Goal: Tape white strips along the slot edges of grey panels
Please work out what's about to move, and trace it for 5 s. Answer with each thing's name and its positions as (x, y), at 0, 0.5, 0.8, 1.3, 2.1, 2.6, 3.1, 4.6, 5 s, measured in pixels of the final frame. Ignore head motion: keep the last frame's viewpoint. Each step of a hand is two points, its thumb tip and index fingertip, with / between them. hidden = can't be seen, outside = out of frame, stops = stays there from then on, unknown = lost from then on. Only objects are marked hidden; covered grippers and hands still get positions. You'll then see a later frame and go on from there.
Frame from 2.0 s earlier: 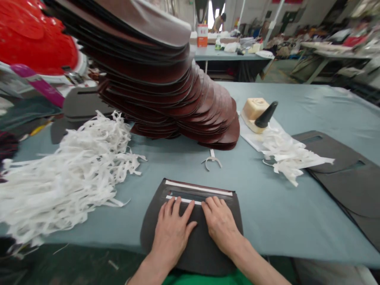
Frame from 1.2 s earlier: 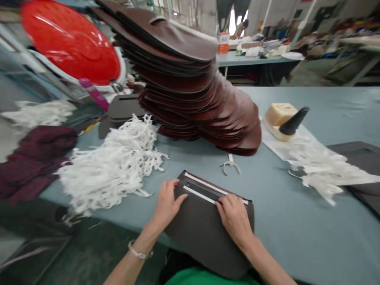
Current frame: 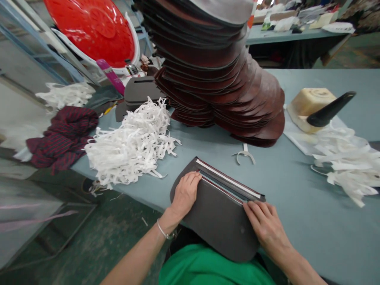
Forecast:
left hand: (198, 183)/(204, 177) (203, 188)/(207, 178) (201, 186)/(204, 177) (210, 194)/(211, 181) (210, 198)/(215, 190) (217, 208)/(220, 193) (218, 208)/(220, 193) (203, 194)/(208, 182) (198, 191)/(206, 181)
right hand: (253, 216)/(244, 206) (222, 196)/(217, 188) (241, 204)/(238, 200) (227, 191)/(227, 193) (254, 207)/(247, 200) (249, 196)/(247, 197) (242, 190)/(241, 194) (231, 192)/(226, 189) (214, 189)/(209, 186)

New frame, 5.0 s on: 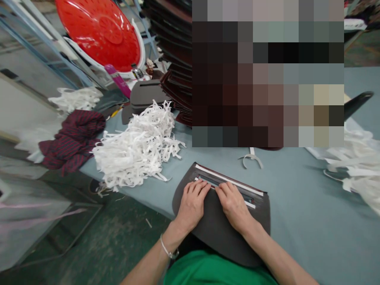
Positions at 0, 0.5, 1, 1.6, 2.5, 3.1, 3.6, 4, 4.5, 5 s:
grey slotted panel: (221, 215) (221, 215) (221, 215) (221, 215) (221, 215) (208, 204) (214, 190) (212, 190) (211, 193) (208, 187)
white tape strip: (222, 191) (222, 192) (227, 195) (226, 194) (226, 196) (213, 204) (218, 195) (207, 197) (205, 194) (205, 194)
white tape strip: hidden hidden hidden hidden hidden hidden hidden hidden (167, 189) (209, 198)
left hand: (203, 196)/(212, 185) (211, 200)/(220, 190) (217, 207)/(225, 193) (233, 217)/(240, 203) (217, 202)/(213, 184) (200, 187)/(207, 174) (216, 182)/(228, 181) (157, 176)/(165, 167) (146, 163)/(152, 155) (208, 202)/(212, 198)
right hand: (220, 195)/(214, 191) (231, 201)/(225, 197) (237, 208)/(232, 202) (251, 217)/(244, 208) (259, 223)/(250, 218) (211, 250)/(203, 250) (230, 210)/(229, 207) (178, 185)/(177, 187) (189, 198)/(187, 202) (219, 199)/(216, 202)

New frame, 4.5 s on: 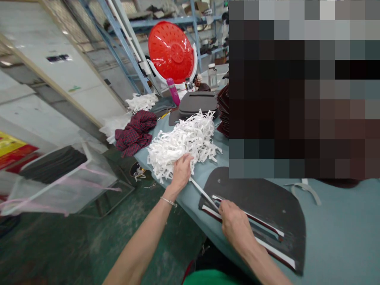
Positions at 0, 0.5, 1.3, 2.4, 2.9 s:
white tape strip: (204, 194) (251, 219) (241, 220) stops
left hand: (188, 164)/(194, 158) (253, 223)/(256, 220) (211, 202)/(210, 205) (212, 202)/(215, 203) (223, 229)/(228, 210)
right hand: (226, 211)/(222, 214) (264, 224)/(258, 226) (278, 243)/(280, 248) (282, 243)/(281, 250) (284, 244)/(284, 250)

